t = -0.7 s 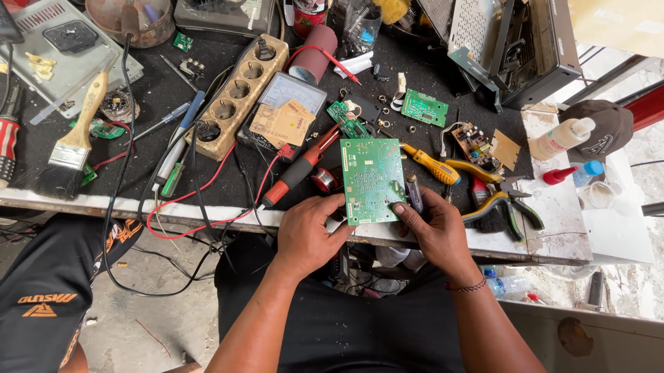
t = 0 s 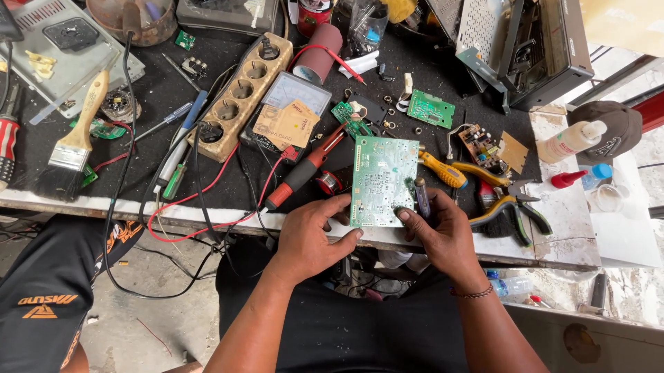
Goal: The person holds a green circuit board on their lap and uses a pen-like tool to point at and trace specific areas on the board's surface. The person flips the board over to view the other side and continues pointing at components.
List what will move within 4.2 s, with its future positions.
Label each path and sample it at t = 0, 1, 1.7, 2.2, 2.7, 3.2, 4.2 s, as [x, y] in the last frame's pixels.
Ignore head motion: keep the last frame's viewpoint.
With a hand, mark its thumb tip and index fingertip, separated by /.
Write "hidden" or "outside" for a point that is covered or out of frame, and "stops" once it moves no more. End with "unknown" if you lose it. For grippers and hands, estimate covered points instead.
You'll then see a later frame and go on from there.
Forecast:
large green circuit board: [385, 181] [385, 181] [386, 180] [386, 180] [390, 177] [385, 197] [393, 195]
purple-grey pen-like tool: [422, 197] [422, 197] [422, 197] [422, 197] [425, 197] [445, 202] [451, 207]
left hand: [359, 233]/[354, 199] [361, 230]/[351, 192] [361, 229]/[351, 192] [360, 227]/[351, 189] [372, 218]/[359, 183] [349, 202]/[354, 170] [358, 199]/[356, 169]
right hand: [401, 212]/[407, 199] [401, 213]/[407, 199] [402, 212]/[408, 198] [402, 213]/[408, 197] [404, 211]/[408, 201] [433, 197]/[417, 217] [442, 203]/[436, 204]

